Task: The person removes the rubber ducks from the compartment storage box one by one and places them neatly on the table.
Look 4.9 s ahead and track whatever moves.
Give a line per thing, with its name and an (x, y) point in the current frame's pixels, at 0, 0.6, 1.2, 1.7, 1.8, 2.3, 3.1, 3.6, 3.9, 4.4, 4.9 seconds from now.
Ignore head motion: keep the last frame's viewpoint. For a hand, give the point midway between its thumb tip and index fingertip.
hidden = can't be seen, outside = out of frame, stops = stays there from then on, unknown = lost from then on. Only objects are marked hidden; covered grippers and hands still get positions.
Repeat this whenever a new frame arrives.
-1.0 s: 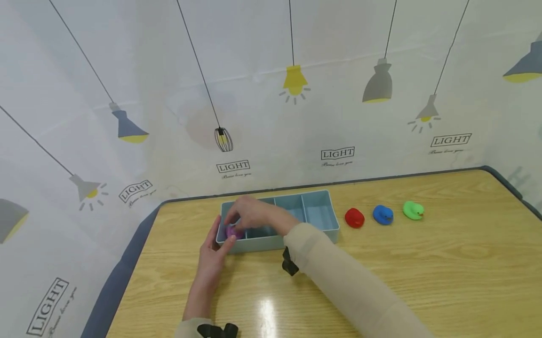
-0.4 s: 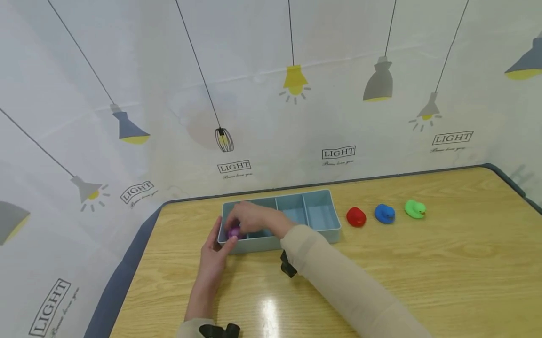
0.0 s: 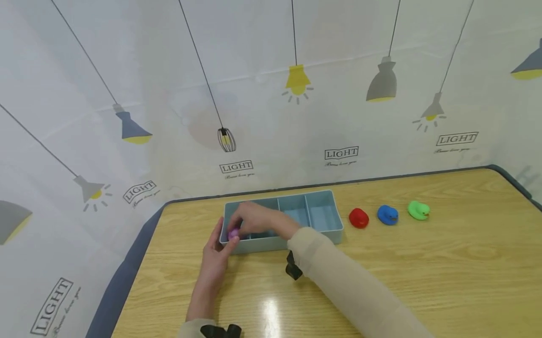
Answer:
pink rubber duck: (235, 233) (233, 212) (276, 191) (321, 182) (337, 180) (409, 184) (440, 201) (446, 205) stops
right hand: (233, 232) (236, 207) (278, 186) (323, 180) (337, 177) (405, 180) (435, 195) (442, 199) stops

